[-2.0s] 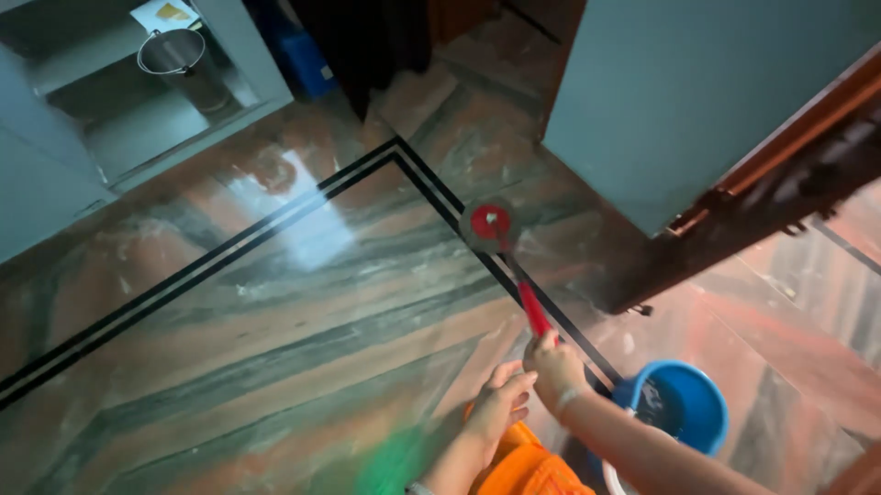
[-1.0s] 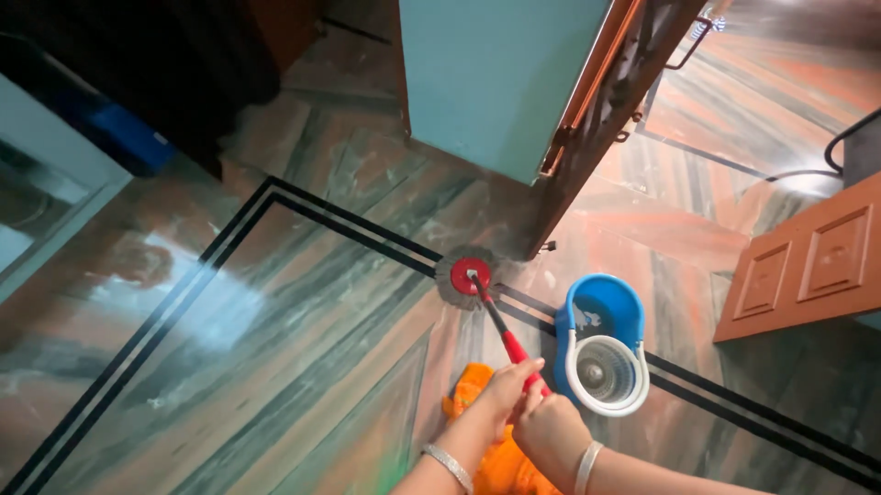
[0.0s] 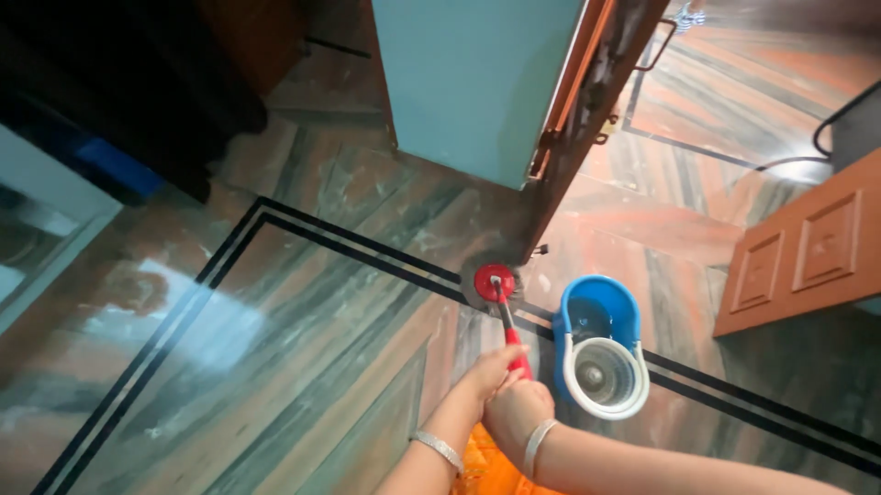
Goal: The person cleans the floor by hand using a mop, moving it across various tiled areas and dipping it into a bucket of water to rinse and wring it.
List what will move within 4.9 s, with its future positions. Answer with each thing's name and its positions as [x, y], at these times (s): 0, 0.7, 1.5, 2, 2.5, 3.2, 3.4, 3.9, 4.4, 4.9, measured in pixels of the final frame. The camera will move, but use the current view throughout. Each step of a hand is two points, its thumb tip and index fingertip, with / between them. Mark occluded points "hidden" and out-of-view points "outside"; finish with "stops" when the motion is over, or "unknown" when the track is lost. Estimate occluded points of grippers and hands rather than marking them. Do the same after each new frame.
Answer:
red spin mop: [508, 325] [510, 245] [408, 366] [338, 344] [373, 473] [355, 442] outside outside [285, 467] outside
left hand: [516, 342]/[519, 351] [466, 326]/[461, 326] [463, 404]/[457, 392] [355, 410]/[366, 405] [414, 450]/[421, 442] outside outside outside outside outside
right hand: [509, 408]/[508, 381] [514, 296]/[512, 291] [492, 413]/[474, 388] [396, 394]/[393, 391] outside [432, 462]/[419, 443] outside outside outside/[371, 484] outside

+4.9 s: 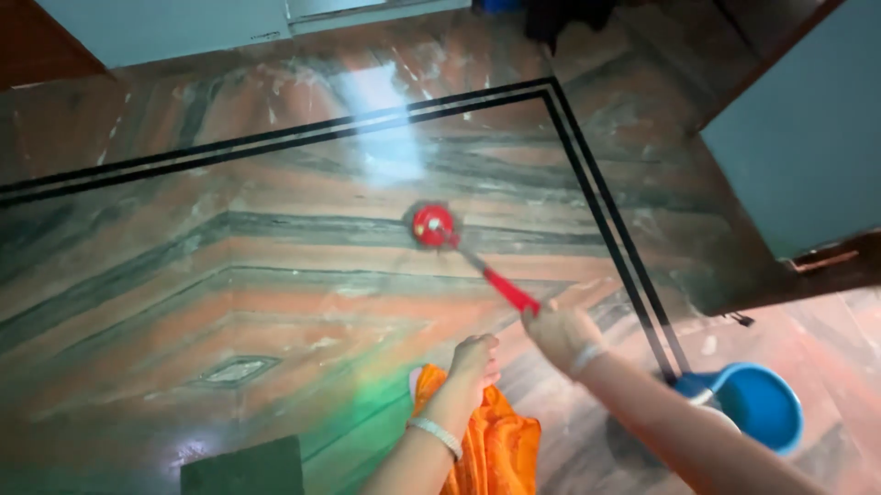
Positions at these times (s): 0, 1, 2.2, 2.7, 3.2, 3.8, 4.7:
red spin mop: [485, 271] [414, 195] [509, 303] [501, 417] [428, 360] [359, 303] [339, 414]
left hand: [495, 340]/[492, 339] [419, 308]/[424, 306] [495, 375]/[488, 366] [527, 428]/[518, 419] [475, 382]/[477, 384] [391, 421]/[393, 414] [377, 482]/[400, 483]
right hand: [545, 331]/[537, 317] [454, 246]/[450, 231] [565, 373]/[562, 362] outside/[575, 478] [499, 441]/[489, 422] [418, 347]/[412, 336] outside/[396, 476]

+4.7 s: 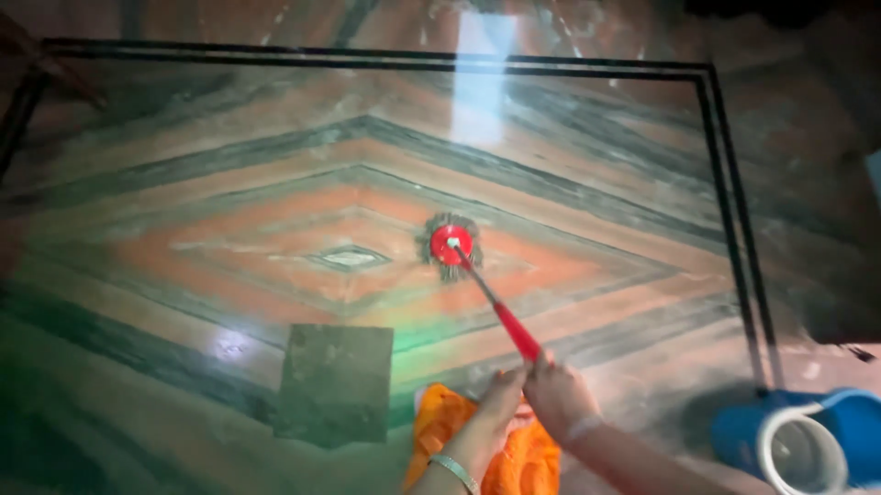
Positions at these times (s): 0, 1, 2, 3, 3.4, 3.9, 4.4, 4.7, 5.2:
red spin mop: [496, 302] [509, 492] [309, 447] outside outside outside outside outside outside
left hand: [527, 367]/[536, 378] outside outside/[379, 492] outside outside outside outside outside outside
right hand: [545, 385]/[541, 368] outside outside/[381, 492] outside outside outside outside outside outside

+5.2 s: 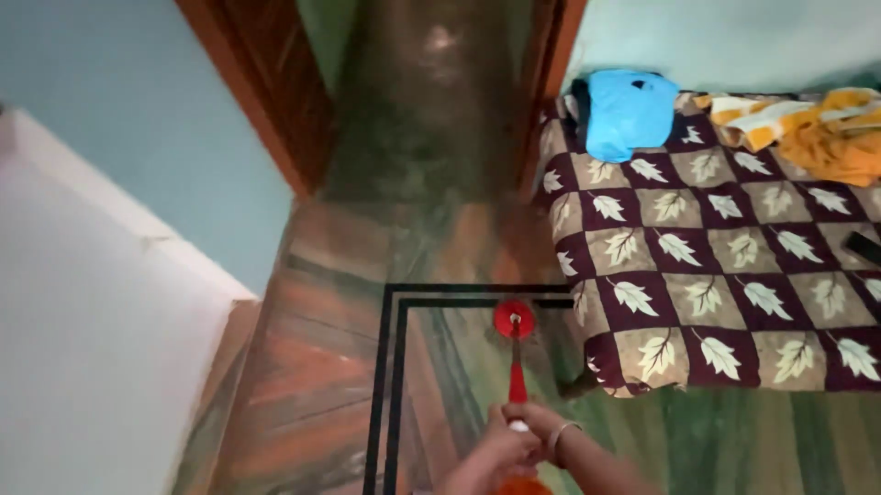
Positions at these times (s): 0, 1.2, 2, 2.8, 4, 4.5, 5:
red spin mop: [516, 366] [491, 213] [397, 200] [324, 224] [282, 272] [323, 278] [478, 297]
left hand: [532, 431]/[518, 415] [495, 246]/[486, 245] [394, 246]/[392, 245] [343, 261]/[343, 263] [268, 292]/[276, 308] [340, 309]/[338, 320] [479, 335]/[464, 332]
right hand: [503, 410]/[500, 415] [466, 259]/[481, 246] [376, 241]/[399, 232] [335, 268]/[343, 256] [274, 319]/[288, 298] [315, 322]/[328, 304] [460, 347]/[455, 342]

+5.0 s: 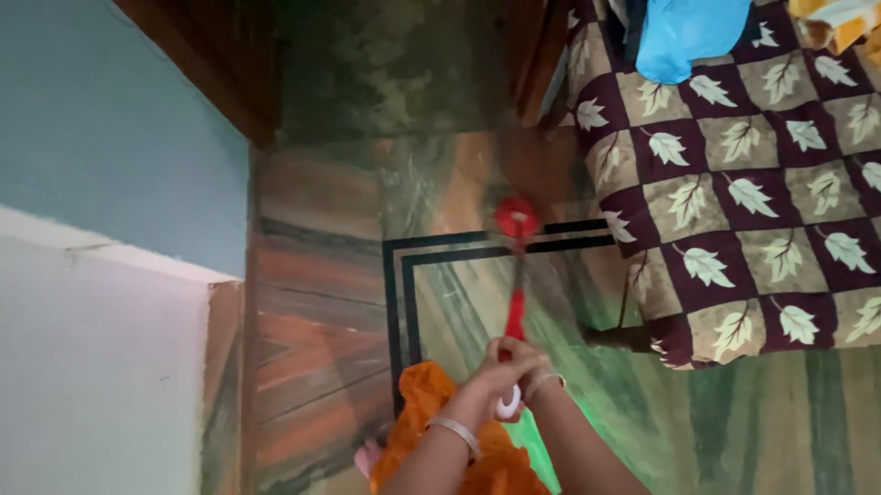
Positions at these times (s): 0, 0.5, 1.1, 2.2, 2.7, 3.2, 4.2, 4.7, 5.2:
red spin mop: [518, 294] [425, 333] [293, 405] [428, 449] outside [508, 468] outside outside outside
left hand: [539, 358]/[511, 343] [411, 398]/[414, 398] [316, 461]/[343, 471] outside outside outside outside outside outside
right hand: [500, 349]/[492, 341] [395, 397]/[421, 356] [312, 461]/[316, 420] outside/[422, 466] outside outside/[513, 484] outside outside outside

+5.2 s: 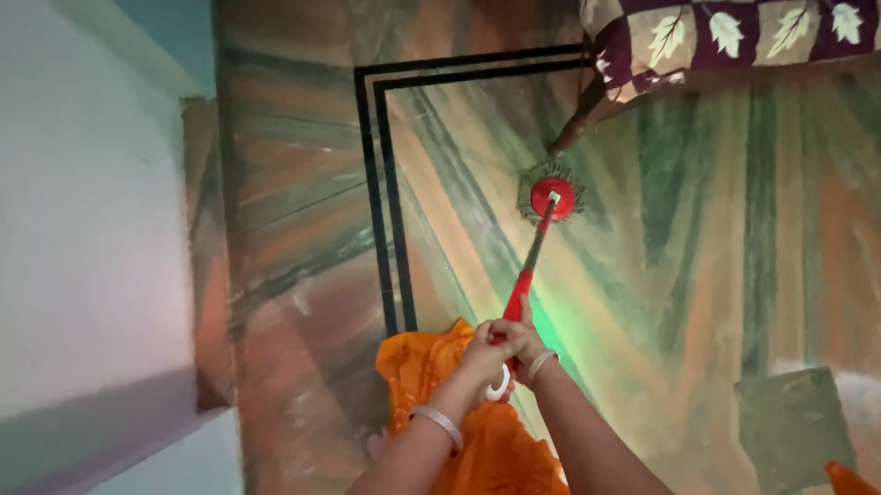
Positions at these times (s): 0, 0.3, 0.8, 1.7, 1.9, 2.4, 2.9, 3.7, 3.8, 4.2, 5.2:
red spin mop: [526, 274] [422, 297] [293, 360] [527, 296] [465, 319] [262, 439] [422, 413] outside outside outside outside
left hand: [520, 335]/[503, 327] [421, 373]/[415, 362] [322, 429]/[323, 429] [519, 356]/[504, 346] [457, 388]/[447, 375] outside outside/[442, 490] outside outside outside outside
right hand: [491, 330]/[498, 312] [400, 373]/[424, 325] [315, 422]/[321, 371] [488, 356]/[522, 324] [429, 385]/[465, 342] outside/[300, 442] [432, 489]/[442, 430] outside outside outside outside

